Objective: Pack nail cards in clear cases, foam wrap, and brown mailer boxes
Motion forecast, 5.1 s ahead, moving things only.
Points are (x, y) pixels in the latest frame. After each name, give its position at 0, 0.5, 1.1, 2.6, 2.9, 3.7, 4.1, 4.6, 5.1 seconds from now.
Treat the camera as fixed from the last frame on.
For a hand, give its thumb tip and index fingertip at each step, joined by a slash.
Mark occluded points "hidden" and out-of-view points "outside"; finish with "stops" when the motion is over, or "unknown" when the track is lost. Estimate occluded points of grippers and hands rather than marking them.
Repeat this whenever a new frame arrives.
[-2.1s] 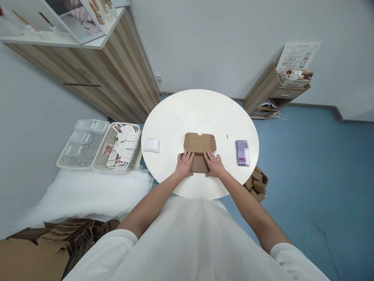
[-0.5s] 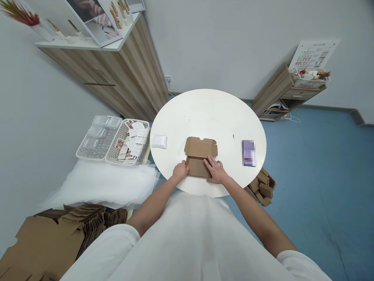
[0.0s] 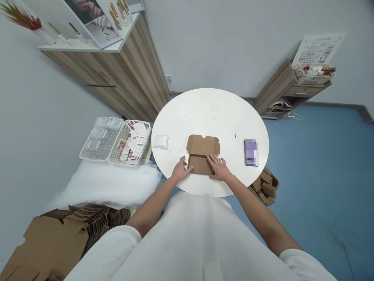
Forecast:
brown cardboard mailer box: (202, 155) (203, 155) (205, 154) (206, 154) (207, 154) (209, 155) (208, 155) (211, 153) (216, 146)
left hand: (192, 167)/(185, 157) (196, 174)/(194, 152) (197, 173)/(193, 152) (199, 174)/(194, 152) (197, 171)/(193, 158) (198, 173)/(196, 163) (198, 171)/(196, 163) (200, 167)/(198, 162) (209, 163)/(203, 154)
right hand: (211, 177)/(208, 157) (211, 175)/(210, 156) (223, 166)/(226, 159) (215, 165)/(218, 162) (218, 166)/(220, 164) (220, 168)/(222, 167) (218, 165)/(222, 167) (223, 167)/(223, 162) (227, 162)/(228, 155)

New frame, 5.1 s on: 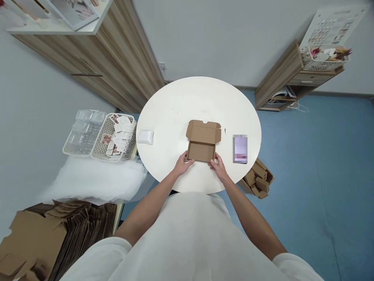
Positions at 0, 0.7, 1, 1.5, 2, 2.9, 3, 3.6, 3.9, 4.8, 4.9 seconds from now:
white foam-wrapped case: (146, 137) (146, 137) (146, 137) (143, 136) (143, 137) (180, 146) (188, 146) (199, 151) (199, 153) (183, 150) (183, 150)
left hand: (194, 160)/(189, 150) (168, 160)/(166, 154) (144, 149)/(139, 143) (144, 142)/(141, 137) (143, 144)/(143, 138) (178, 149)/(178, 147) (185, 150)/(184, 146) (195, 159)/(197, 155) (194, 160)/(195, 160) (181, 154)/(182, 152) (178, 149)/(179, 149)
right hand: (212, 160)/(215, 152) (203, 167)/(207, 161) (160, 158)/(163, 156) (148, 145)/(154, 138) (150, 142)/(154, 139) (190, 151)/(194, 148) (197, 152)/(200, 149) (207, 156)/(207, 152) (207, 157)/(206, 154) (203, 156)/(204, 153) (205, 153)/(208, 150)

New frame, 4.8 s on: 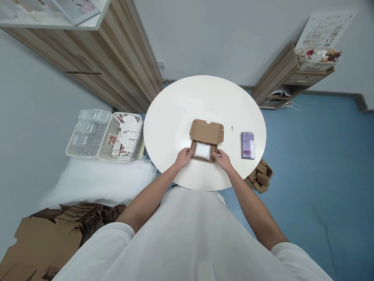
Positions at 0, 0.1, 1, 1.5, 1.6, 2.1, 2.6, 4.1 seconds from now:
brown cardboard mailer box: (206, 142) (205, 141) (204, 138) (203, 138) (203, 138) (201, 143) (201, 149) (200, 150)
left hand: (192, 151)/(191, 149) (189, 147)/(188, 147) (183, 123)/(194, 129) (177, 124)/(191, 130) (177, 124)/(192, 130) (177, 125)/(190, 132) (190, 147)/(187, 143) (188, 150)/(189, 147)
right hand: (214, 153)/(214, 150) (216, 150)/(217, 147) (228, 128)/(216, 129) (230, 131)/(218, 131) (229, 131)/(216, 132) (229, 135)/(217, 136) (215, 150)/(215, 149) (215, 151)/(214, 146)

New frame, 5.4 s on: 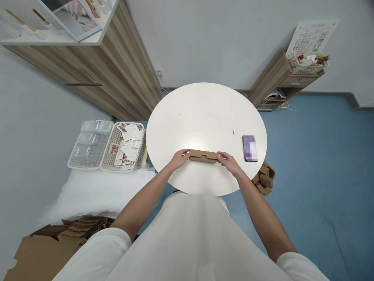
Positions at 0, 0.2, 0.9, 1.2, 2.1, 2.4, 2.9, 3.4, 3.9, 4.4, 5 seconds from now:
brown cardboard mailer box: (203, 156) (203, 156) (204, 159) (203, 164) (206, 170) (208, 171) (271, 185) (303, 181) hidden hidden hidden
left hand: (191, 153)/(191, 151) (190, 154)/(190, 151) (190, 162)/(189, 155) (190, 170)/(189, 163) (200, 172)/(194, 163) (200, 168)/(196, 162) (264, 180)/(256, 172) (295, 181)/(288, 172) (269, 193)/(259, 185) (222, 178)/(218, 172) (173, 181)/(171, 177)
right hand: (219, 157)/(217, 153) (219, 157)/(217, 154) (218, 163)/(216, 155) (216, 173)/(216, 163) (212, 178)/(219, 169) (217, 177)/(220, 171) (283, 194)/(283, 187) unknown

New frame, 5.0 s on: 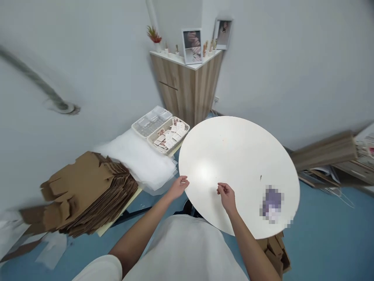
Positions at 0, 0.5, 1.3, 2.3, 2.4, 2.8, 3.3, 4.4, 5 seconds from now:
nail card with blue nails: hidden hidden (167, 144) (168, 145) (167, 142) (177, 147) (203, 172) (220, 184) (202, 175)
left hand: (190, 183)/(188, 179) (170, 166)/(168, 163) (164, 146)/(164, 142) (165, 146)/(165, 143) (164, 143)/(165, 140) (174, 145)/(175, 146) (199, 169)/(199, 169) (216, 180)/(215, 180) (197, 176)/(199, 171)
right hand: (220, 187)/(217, 186) (191, 166)/(190, 166) (169, 148)/(169, 144) (172, 143)/(171, 142) (170, 141)/(170, 141) (179, 145)/(180, 145) (209, 177)/(211, 168) (225, 188)/(227, 183) (202, 184)/(208, 172)

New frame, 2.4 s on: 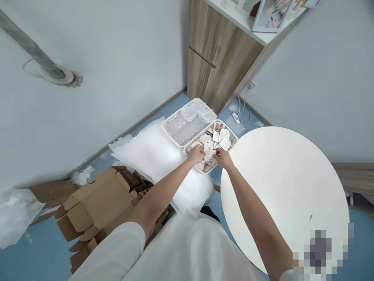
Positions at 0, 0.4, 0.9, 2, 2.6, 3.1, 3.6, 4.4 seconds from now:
nail card with blue nails: (210, 155) (234, 175) (269, 221) (292, 244) (258, 215) (239, 195) (233, 185) (235, 182)
left hand: (206, 156)/(205, 149) (228, 171)/(227, 170) (267, 218)/(262, 214) (289, 239)/(282, 232) (253, 216)/(252, 205) (233, 198)/(236, 189) (227, 188)/(230, 180) (228, 190)/(231, 182)
right hand: (215, 155)/(213, 153) (241, 177)/(239, 174) (280, 234)/(279, 217) (304, 257)/(298, 241) (258, 227)/(263, 210) (239, 204)/(245, 191) (233, 193)/(236, 184) (229, 196)/(231, 188)

